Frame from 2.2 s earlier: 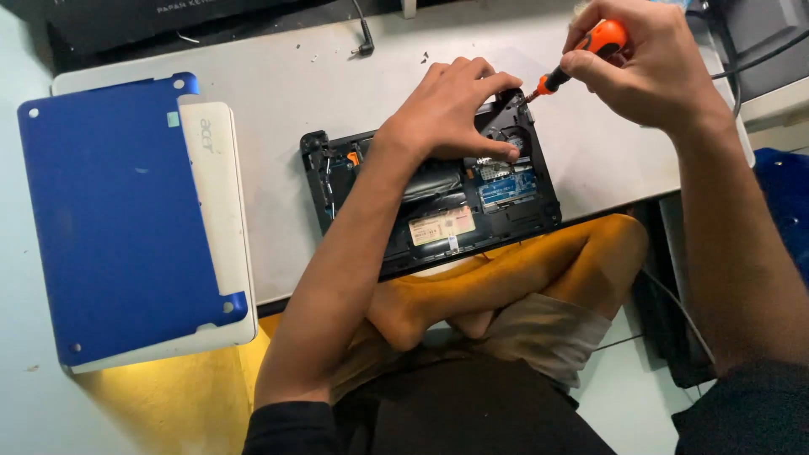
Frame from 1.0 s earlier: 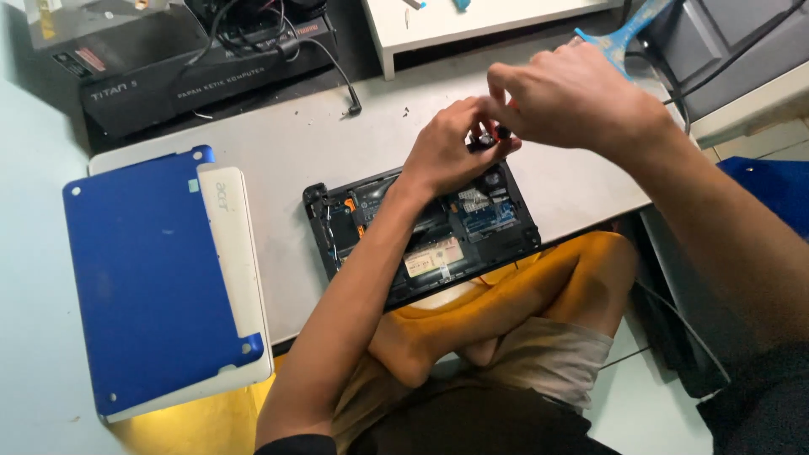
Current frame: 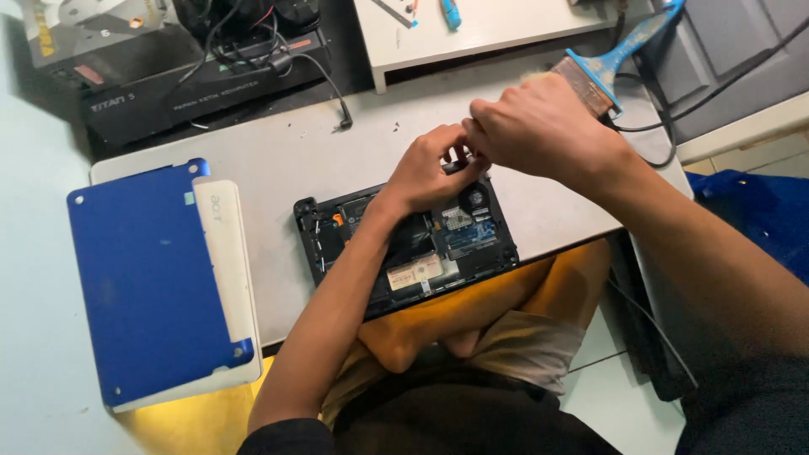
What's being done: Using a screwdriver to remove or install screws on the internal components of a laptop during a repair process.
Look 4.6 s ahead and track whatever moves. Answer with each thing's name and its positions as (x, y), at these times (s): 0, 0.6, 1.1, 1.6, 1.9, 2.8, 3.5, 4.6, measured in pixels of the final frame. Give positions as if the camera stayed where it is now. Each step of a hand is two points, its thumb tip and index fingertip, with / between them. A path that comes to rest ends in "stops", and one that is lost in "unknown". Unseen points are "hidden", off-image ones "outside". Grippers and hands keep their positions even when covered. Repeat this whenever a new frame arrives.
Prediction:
orange and black screwdriver: hidden hidden (487, 153) (493, 142) (497, 137) (488, 152) (490, 137) (484, 151)
left hand: (483, 163)/(481, 157) (487, 160)/(493, 154) (483, 158)/(485, 148) (489, 167)/(483, 141) (483, 162)/(489, 141) (489, 161)/(489, 145) (484, 157)/(489, 144) (475, 193)/(477, 149)
right hand: (464, 125)/(497, 132) (467, 141)/(488, 120) (466, 126)/(532, 135) (462, 123)/(533, 141) (476, 137)/(517, 134) (468, 119)/(525, 133) (463, 129)/(517, 124) (472, 131)/(516, 128)

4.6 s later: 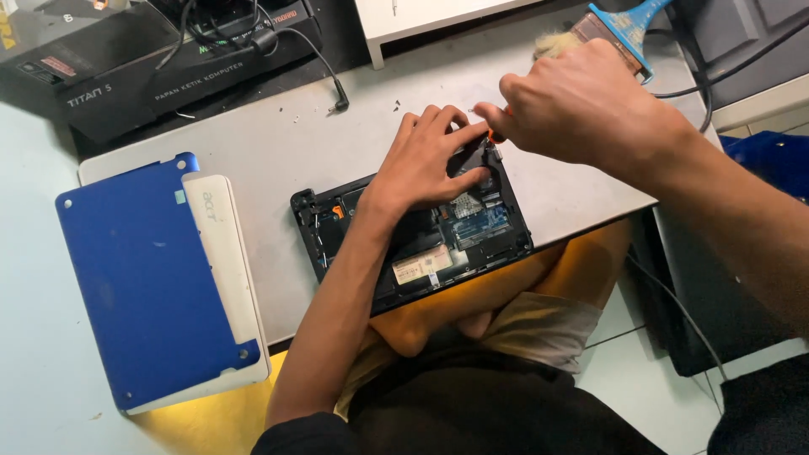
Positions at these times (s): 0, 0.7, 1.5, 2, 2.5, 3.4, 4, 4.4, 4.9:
orange and black screwdriver: (496, 134) (500, 126) (501, 114) (497, 124) (508, 117) (527, 103) (539, 89) (532, 90) (519, 96)
left hand: (487, 179)/(488, 129) (483, 167)/(483, 125) (485, 164)/(474, 127) (482, 169)/(474, 127) (489, 163)/(476, 123) stops
right hand: (482, 112)/(532, 105) (477, 105)/(535, 105) (496, 114)/(507, 94) (484, 103)/(538, 107) (480, 127)/(509, 100) (508, 106)/(539, 89) (518, 93)/(544, 72) (510, 83)/(541, 75) (495, 100)/(532, 88)

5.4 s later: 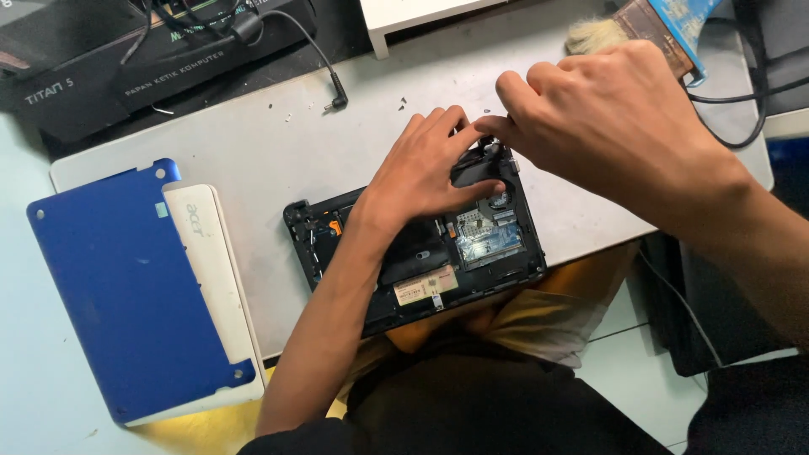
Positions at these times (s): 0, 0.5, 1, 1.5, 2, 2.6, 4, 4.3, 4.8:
orange and black screwdriver: (537, 111) (529, 112) (538, 107) (541, 111) (538, 107) (549, 99) (524, 126) (531, 121) (521, 112)
left hand: (507, 189)/(485, 137) (471, 151)/(502, 122) (538, 152)/(525, 125) (536, 151)/(516, 130) (528, 145)/(524, 130) (537, 154)/(536, 125) (503, 137)/(526, 129) (478, 127)/(511, 112) (468, 122)/(498, 114)
right hand: (481, 119)/(543, 111) (494, 116)/(547, 87) (516, 90)/(563, 79) (486, 114)/(570, 112) (491, 124)/(564, 88) (509, 111)/(598, 95) (499, 117)/(549, 105) (511, 139)/(543, 104) (501, 128)/(536, 105)

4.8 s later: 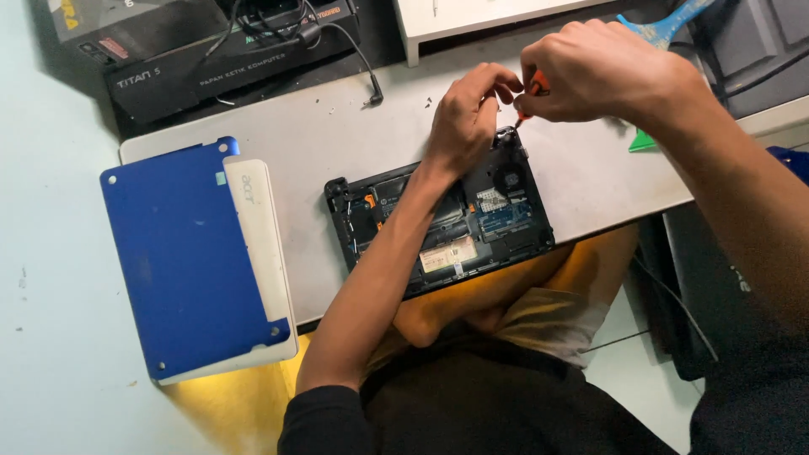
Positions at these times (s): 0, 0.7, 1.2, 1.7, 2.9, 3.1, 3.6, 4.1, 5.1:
orange and black screwdriver: (532, 92) (503, 94) (486, 88) (483, 81) (488, 122) (479, 118) (385, 136) (382, 122) (331, 144)
black laptop with exposed internals: (440, 215) (449, 215) (462, 201) (460, 200) (465, 198) (462, 198) (454, 196) stops
left hand: (490, 98)/(514, 91) (401, 220)/(370, 180) (418, 199)/(388, 160) (414, 194)/(384, 157) (429, 147)/(425, 137) (421, 147)/(419, 137) (313, 138)/(335, 129) (304, 142)/(337, 140) (297, 143)/(330, 152)
right hand: (516, 104)/(543, 88) (489, 94)/(499, 90) (472, 85)/(484, 83) (467, 79)/(481, 77) (473, 133)/(478, 115) (475, 147)/(468, 117) (387, 150)/(382, 128) (380, 133)/(375, 111) (327, 149)/(355, 137)

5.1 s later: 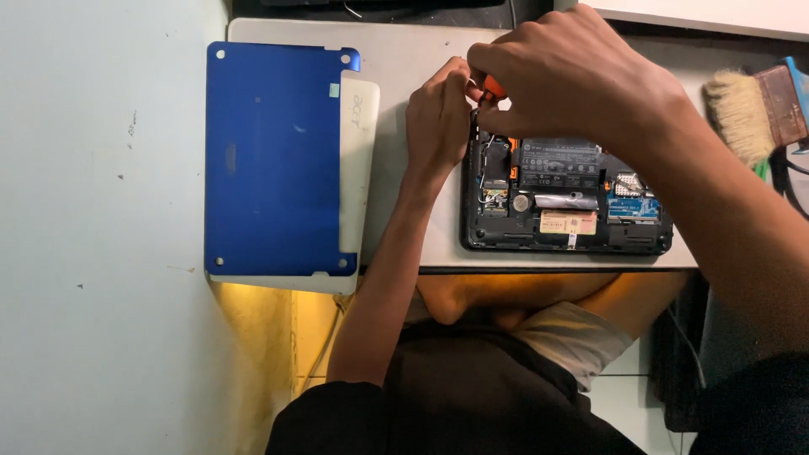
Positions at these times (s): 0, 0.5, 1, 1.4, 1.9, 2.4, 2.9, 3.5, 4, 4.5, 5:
orange and black screwdriver: (492, 88) (501, 80) (518, 79) (516, 86) (533, 75) (557, 69) (546, 95) (586, 83) (540, 85) (528, 92) (515, 102)
left hand: (456, 77)/(477, 99) (460, 80)/(483, 94) (453, 69)/(486, 83) (444, 64)/(478, 78) (444, 67)/(479, 82) (446, 71)/(480, 85) (449, 70)/(481, 86) (441, 68)/(467, 92) (446, 62)/(475, 87) (449, 67)/(476, 91) (451, 69)/(471, 95)
right hand: (488, 93)/(519, 89) (480, 89)/(526, 85) (499, 88)/(523, 74) (483, 69)/(547, 76) (520, 71)/(543, 60) (549, 54)/(563, 57) (532, 85)/(552, 85) (600, 74)/(593, 71) (537, 75)/(542, 78) (518, 85)/(527, 85) (490, 101)/(515, 94)

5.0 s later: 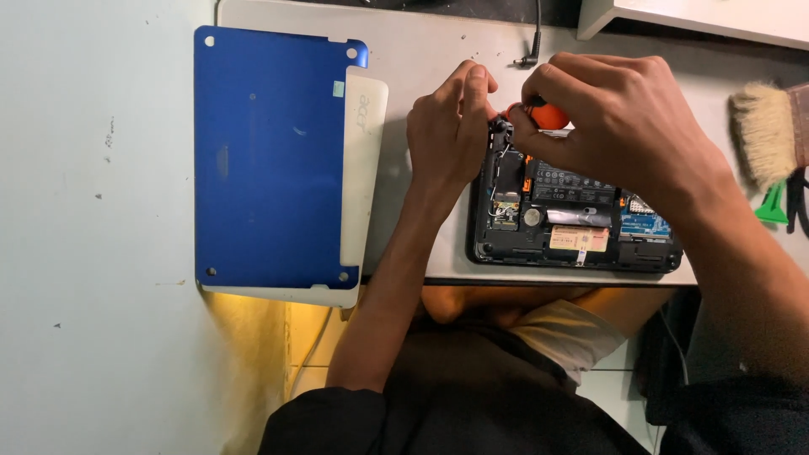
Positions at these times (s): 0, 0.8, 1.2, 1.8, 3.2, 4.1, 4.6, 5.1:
orange and black screwdriver: (540, 115) (605, 86) (608, 89) (550, 83) (513, 106) (522, 84) (514, 110) (529, 93)
left hand: (473, 75)/(490, 101) (529, 110)/(526, 108) (536, 114)/(530, 107) (468, 94)/(494, 106) (486, 103)/(503, 121) (471, 90)/(487, 115) (537, 112)/(516, 85) (525, 107)/(518, 98)
right hand: (512, 112)/(540, 106) (606, 72)/(611, 71) (598, 79)/(608, 75) (537, 82)/(548, 79) (524, 49)/(557, 67) (483, 80)/(557, 92) (519, 58)/(558, 82) (486, 62)/(587, 97)

